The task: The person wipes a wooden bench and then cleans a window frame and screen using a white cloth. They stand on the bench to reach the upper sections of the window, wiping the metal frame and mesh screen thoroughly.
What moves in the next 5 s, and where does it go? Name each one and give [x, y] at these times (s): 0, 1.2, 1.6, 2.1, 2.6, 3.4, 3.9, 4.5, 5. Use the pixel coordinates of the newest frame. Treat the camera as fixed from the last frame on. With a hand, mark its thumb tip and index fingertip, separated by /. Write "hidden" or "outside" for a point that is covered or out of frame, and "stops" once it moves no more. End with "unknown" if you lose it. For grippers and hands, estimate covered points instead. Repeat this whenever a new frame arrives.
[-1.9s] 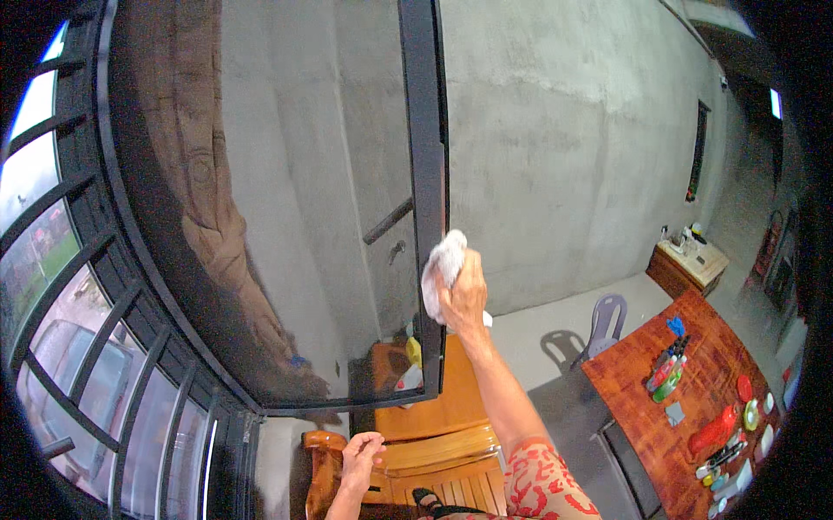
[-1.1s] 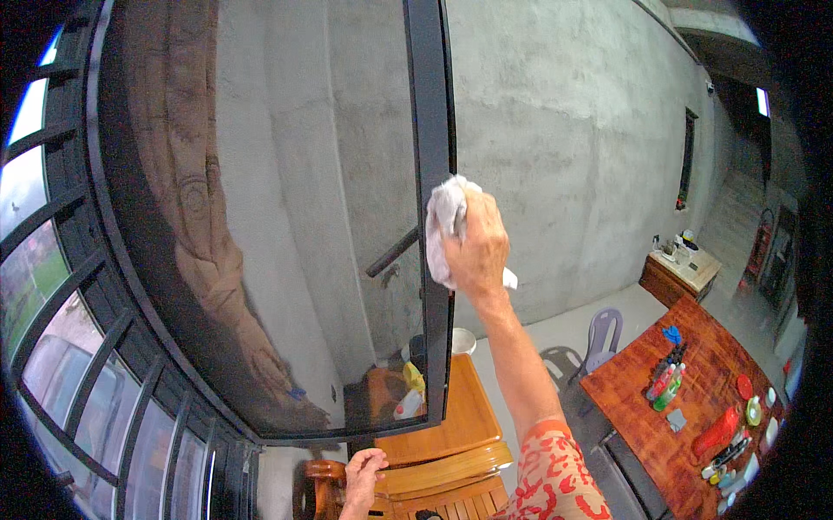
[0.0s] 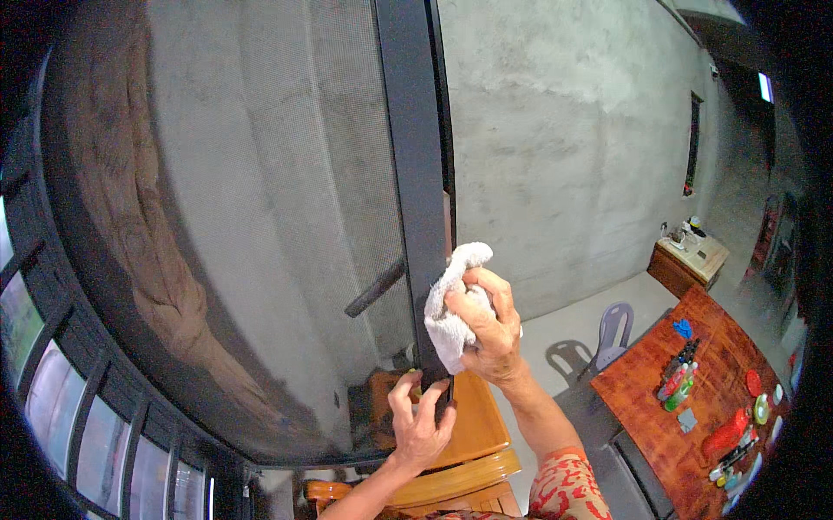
white cloth: [454, 302] [473, 272] [475, 313] [475, 276] [482, 326] [435, 382] [452, 346] [443, 399] [439, 376]
dark-framed mesh window screen: [254, 253] [257, 259] [254, 259] [259, 258] [251, 262] [264, 279] stops
left hand: [450, 403]/[443, 383] [446, 385]/[444, 367] [447, 386]/[443, 371] [446, 382]/[440, 366] [443, 384]/[433, 366] [418, 432]/[405, 415] [418, 456]/[406, 439] [427, 461]/[421, 446] [400, 471]/[393, 459]
right hand: [447, 322]/[449, 294] [456, 265]/[464, 230] [461, 312]/[466, 278] [457, 277]/[466, 241] [466, 336]/[479, 298] [431, 394]/[421, 384] [451, 357]/[466, 324] [442, 401]/[453, 379] [431, 384]/[442, 369]

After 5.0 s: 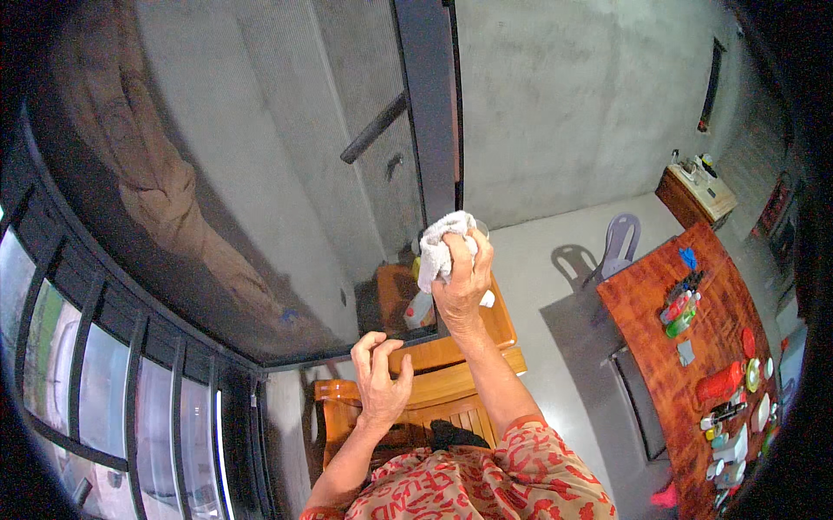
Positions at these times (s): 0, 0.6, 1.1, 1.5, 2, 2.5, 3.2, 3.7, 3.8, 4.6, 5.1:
white cloth: [444, 246] [449, 278] [444, 304] [453, 305] [454, 323] [422, 354] [364, 365] [273, 396] [253, 391] [175, 282] [99, 208]
left hand: [405, 360]/[397, 344] [411, 395]/[407, 385] [411, 404]/[407, 394] [405, 402]/[402, 394] [400, 407]/[395, 399] [411, 408]/[407, 400] [380, 416]/[370, 405] [278, 410]/[281, 393] [268, 414]/[254, 397] [145, 451]/[129, 465] [148, 448]/[133, 466]
right hand: [435, 257]/[447, 235] [449, 291]/[464, 261] [440, 316]/[455, 293] [452, 316]/[469, 289] [450, 326]/[473, 311] [423, 346]/[443, 328] [361, 372]/[367, 351] [289, 415]/[271, 385] [265, 404]/[244, 378] [156, 304]/[144, 292] [90, 226]/[75, 209]

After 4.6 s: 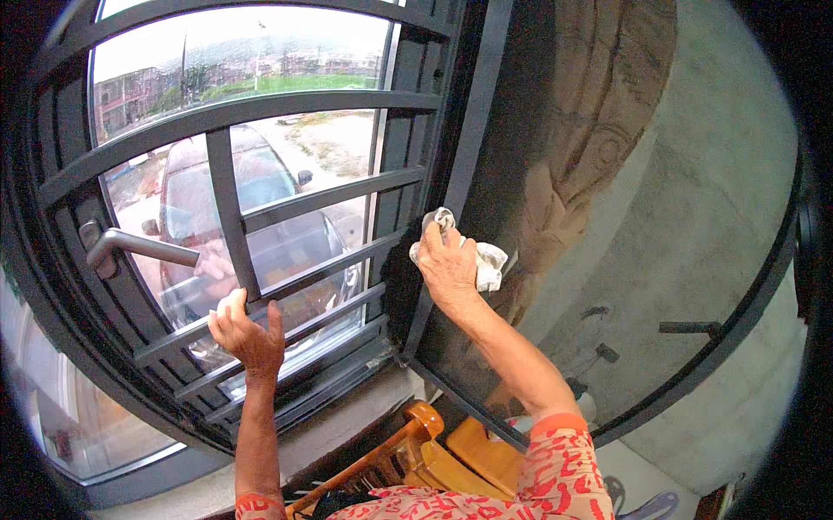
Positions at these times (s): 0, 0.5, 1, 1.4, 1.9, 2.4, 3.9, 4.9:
white cloth: [466, 253] [495, 144] [467, 250] [481, 193] [469, 222] [473, 186] [337, 251] [321, 235]
dark metal window grille: [230, 226] [230, 226] [230, 226] [230, 226] [230, 226] [230, 226] [246, 228] [251, 226]
left hand: [269, 303]/[239, 291] [272, 303]/[240, 295] [270, 301]/[240, 293] [270, 302]/[241, 294] [275, 303]/[245, 296] [270, 303]/[242, 297] [260, 334]/[247, 336] [258, 326]/[235, 309]
right hand: [430, 245]/[432, 226] [470, 141]/[471, 112] [440, 248]/[445, 225] [452, 187]/[456, 168] [445, 217]/[444, 200] [449, 178]/[454, 165] [334, 257]/[332, 239] [331, 240]/[329, 227]

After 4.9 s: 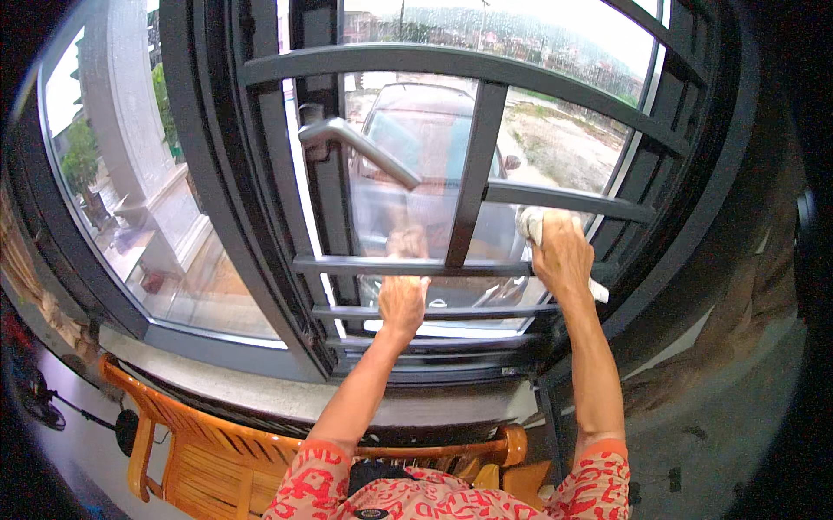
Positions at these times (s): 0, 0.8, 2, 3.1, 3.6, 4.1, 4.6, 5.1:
white cloth: [539, 230] [582, 268] [597, 266] [494, 389] [471, 383] [484, 269] [569, 268] [563, 267]
dark metal window grille: [474, 190] [474, 184] [455, 187] [476, 176] [476, 176] [481, 183] [463, 182] [464, 184]
left hand: [433, 283]/[418, 257] [419, 283]/[403, 292] [426, 307]/[402, 309] [456, 351]/[452, 321] [479, 348]/[487, 331] [439, 274]/[426, 246] [433, 272]/[421, 251] [435, 272]/[422, 252]
right hand: [546, 240]/[550, 227] [580, 284]/[586, 258] [594, 282]/[613, 257] [527, 348]/[523, 342] [459, 404]/[515, 347] [485, 291]/[505, 250] [570, 285]/[586, 254] [545, 279]/[573, 255]

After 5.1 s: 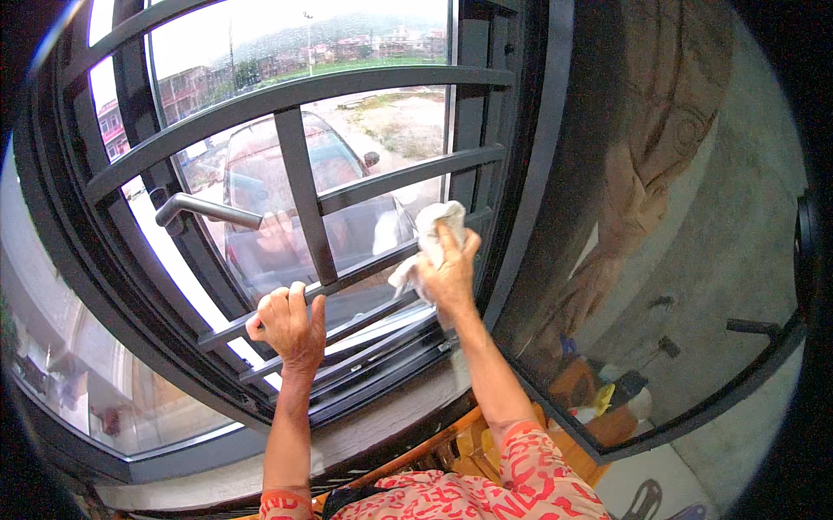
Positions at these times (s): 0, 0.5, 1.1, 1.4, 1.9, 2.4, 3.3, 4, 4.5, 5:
white cloth: [435, 237] [396, 255] [412, 254] [353, 268] [431, 242] [339, 247] [322, 259] [335, 214] [340, 273] [343, 293]
left hand: [320, 298]/[300, 286] [319, 300]/[298, 288] [323, 299]/[304, 282] [322, 299]/[311, 279] [325, 298]/[315, 278] [324, 300]/[311, 280] [320, 305]/[309, 293] [318, 309]/[305, 293] [310, 310]/[304, 283] [317, 306]/[292, 275]
right hand: [424, 256]/[440, 222] [397, 279]/[401, 241] [408, 271]/[414, 239] [354, 306]/[355, 258] [424, 255]/[436, 227] [329, 272]/[345, 248] [322, 294]/[308, 263] [311, 242]/[333, 206] [329, 294]/[345, 264] [317, 276]/[329, 256]

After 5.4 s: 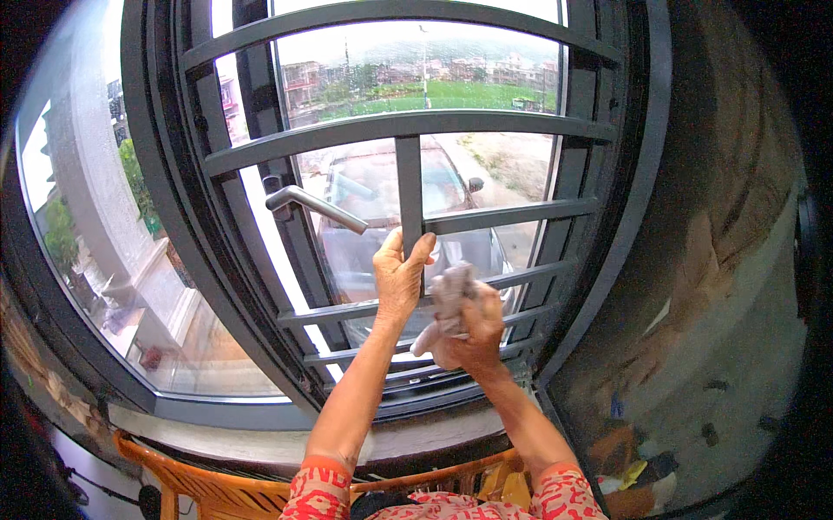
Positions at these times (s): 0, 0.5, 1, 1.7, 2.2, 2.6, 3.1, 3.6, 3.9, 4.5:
white cloth: [450, 299] [456, 234] [524, 227] [560, 228] [569, 238] [491, 219] [486, 231] [575, 223] [552, 211] [434, 227]
left hand: [427, 234]/[426, 235] [413, 234]/[421, 242] [420, 233]/[419, 237] [418, 234]/[418, 239] [424, 235]/[420, 242] [401, 234]/[424, 246] [420, 235]/[421, 238] [415, 236]/[418, 240] [414, 237]/[424, 246] [388, 243]/[417, 230]
right hand: [437, 317]/[452, 297] [447, 258]/[457, 226] [522, 242]/[533, 200] [552, 226]/[577, 206] [566, 218]/[583, 199] [485, 240]/[492, 203] [486, 241]/[495, 206] [570, 230]/[588, 207] [535, 241]/[552, 206] [423, 254]/[425, 227]

